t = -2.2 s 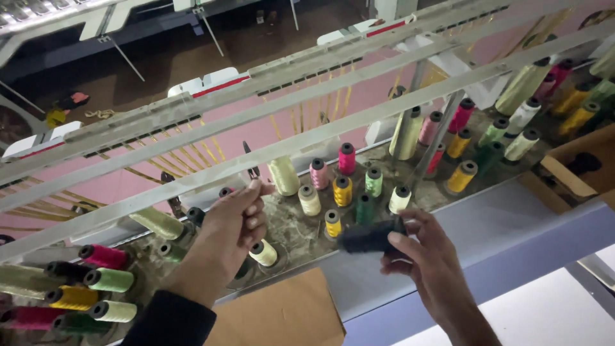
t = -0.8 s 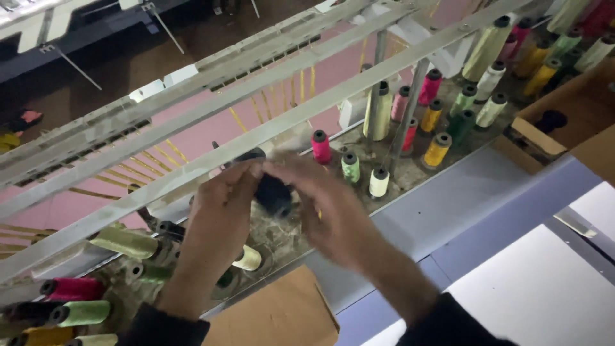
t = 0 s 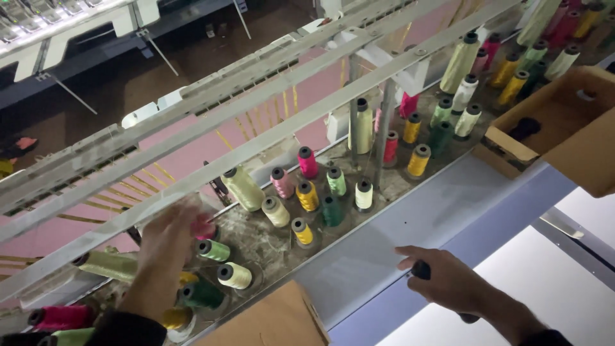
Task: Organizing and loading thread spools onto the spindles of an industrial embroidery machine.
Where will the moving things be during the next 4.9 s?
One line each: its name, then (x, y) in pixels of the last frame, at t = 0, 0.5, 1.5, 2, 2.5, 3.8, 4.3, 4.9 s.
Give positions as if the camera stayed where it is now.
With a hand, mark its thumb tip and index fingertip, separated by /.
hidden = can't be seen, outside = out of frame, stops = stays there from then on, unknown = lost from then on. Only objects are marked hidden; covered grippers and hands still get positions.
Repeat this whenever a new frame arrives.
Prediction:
black thread spool: (440, 288) (448, 289) (530, 269) (555, 238) (543, 233) (437, 281) (416, 230) (421, 228)
left hand: (195, 203)/(210, 220) (269, 215)/(236, 195) (214, 175)/(215, 174) (194, 186)/(201, 186) (182, 205)/(172, 199) (378, 273)/(379, 275) (330, 258)/(296, 242) outside/(297, 291)
right hand: (414, 283)/(394, 253) (420, 294)/(411, 258) (519, 273)/(503, 242) (527, 241)/(568, 241) (517, 237)/(551, 233) (410, 294)/(433, 276) (409, 239)/(410, 207) (323, 341)/(316, 283)

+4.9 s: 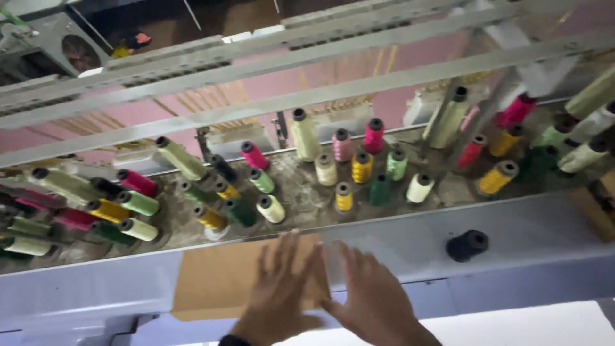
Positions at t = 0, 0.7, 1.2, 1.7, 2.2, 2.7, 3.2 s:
cardboard box of pink spools: (245, 279) (106, 290) (85, 287) (58, 291) (78, 296) stops
pink thread spool: hidden hidden (73, 282) (29, 300) (29, 294) (114, 266) (161, 273)
left hand: (321, 317)/(319, 246) (83, 298)/(93, 278) outside outside (26, 270)/(32, 312) (24, 286)/(44, 294) outside
right hand: (324, 296)/(338, 247) (157, 300)/(190, 257) (74, 293)/(95, 282) (66, 305)/(82, 284) (94, 298)/(110, 269) (133, 266)/(152, 246) (179, 249)/(158, 247)

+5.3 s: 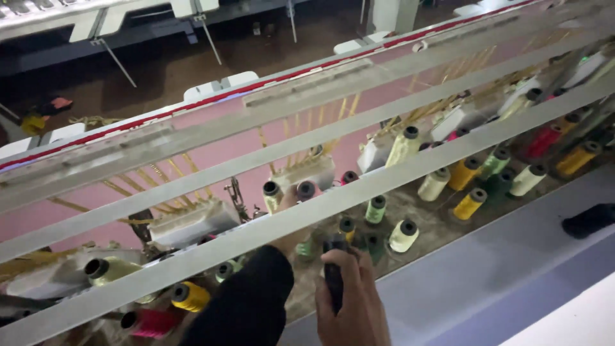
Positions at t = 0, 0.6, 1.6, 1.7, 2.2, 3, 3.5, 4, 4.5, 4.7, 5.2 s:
black thread spool: (334, 269) (352, 316) (438, 255) (375, 252) (278, 245) (442, 322) (474, 326) outside outside outside (388, 337)
pink thread spool: (306, 194) (317, 200) stops
left hand: (298, 187)/(303, 182) (271, 293)/(279, 307) (234, 254)/(257, 259) (240, 253)/(256, 254) (287, 265)/(295, 255) (196, 295)/(200, 291) outside (297, 235)/(298, 232) (286, 196)/(287, 197) (260, 185)/(260, 185) (263, 218)/(270, 220)
right hand: (322, 282)/(325, 251) (341, 300)/(339, 283) (448, 256)/(459, 244) (377, 269)/(391, 235) (281, 245)/(290, 220) (405, 309)/(381, 295) (424, 321)/(416, 301) outside outside outside/(360, 332) outside/(383, 340)

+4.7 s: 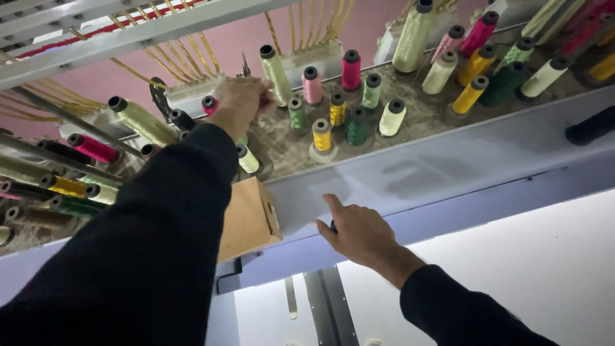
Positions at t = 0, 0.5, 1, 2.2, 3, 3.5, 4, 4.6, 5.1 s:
black thread spool: (334, 227) (348, 203) (331, 201) (362, 189) stops
cardboard box of pink spools: (245, 219) (245, 219) (245, 219) (158, 244) (103, 287) (94, 293) (19, 292) stops
pink thread spool: hidden hidden hidden (215, 243) (74, 292) (86, 263) (64, 278) (66, 252) (112, 210)
left hand: (264, 81)/(265, 82) (253, 94)/(260, 99) (305, 174)/(298, 181) (139, 235)/(124, 243) (33, 318)/(39, 290) (54, 336)/(69, 328) (6, 331)/(7, 329) (24, 302)/outside (32, 255)/(37, 270)
right hand: (321, 223)/(329, 203) (321, 210)/(344, 207) (302, 202)/(326, 203) (203, 229)/(223, 227) (57, 274)/(76, 287) (78, 280)/(77, 249) (53, 290)/(71, 263) (61, 219)/(84, 229) (99, 198)/(106, 205)

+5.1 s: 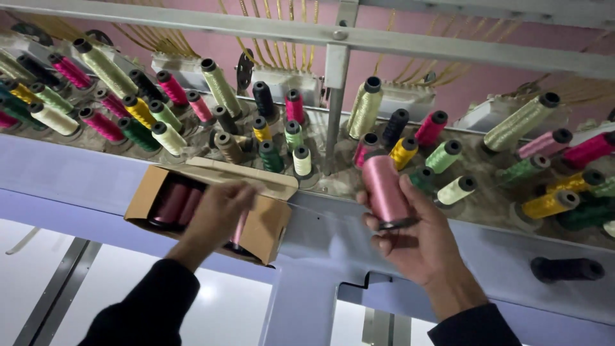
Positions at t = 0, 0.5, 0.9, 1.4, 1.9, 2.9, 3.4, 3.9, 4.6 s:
pink thread spool: (386, 190) (324, 224) (275, 178) (268, 212) hidden hidden hidden hidden hidden
left hand: (252, 187)/(247, 201) (308, 196)/(331, 224) (270, 165)/(286, 173) (247, 185)/(268, 223) unknown
right hand: (404, 179)/(361, 178) (316, 251)/(319, 208) (328, 272)/(320, 279) (344, 274)/(343, 232) (555, 297)/(508, 169) unknown

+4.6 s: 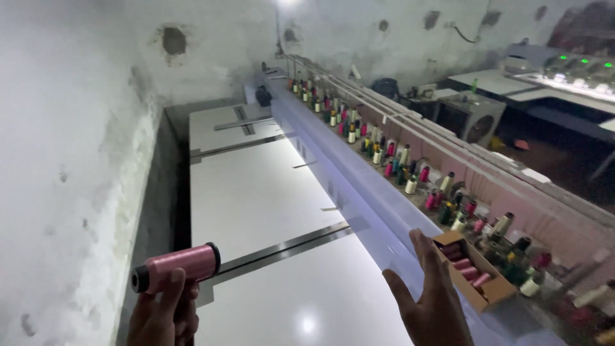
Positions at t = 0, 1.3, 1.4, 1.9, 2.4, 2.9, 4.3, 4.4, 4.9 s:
pink thread spool: (178, 268) (326, 193) (333, 200) (371, 193) (421, 203) (471, 202) (470, 183) (469, 169) (488, 162)
left hand: (176, 270)/(189, 275) (324, 190)/(327, 199) (330, 197)/(334, 207) (368, 191)/(369, 201) (421, 200)/(415, 210) (474, 202)/(464, 214) (478, 183)/(483, 185) (475, 164)/(481, 178) (488, 154)/(498, 173)
right hand: (389, 270)/(416, 230) (360, 281)/(398, 277) (364, 291)/(402, 289) (411, 281)/(451, 283) (460, 255)/(492, 257) (455, 194)/(489, 189) (447, 213)/(451, 214) (445, 217)/(439, 223) (510, 242)/(502, 249)

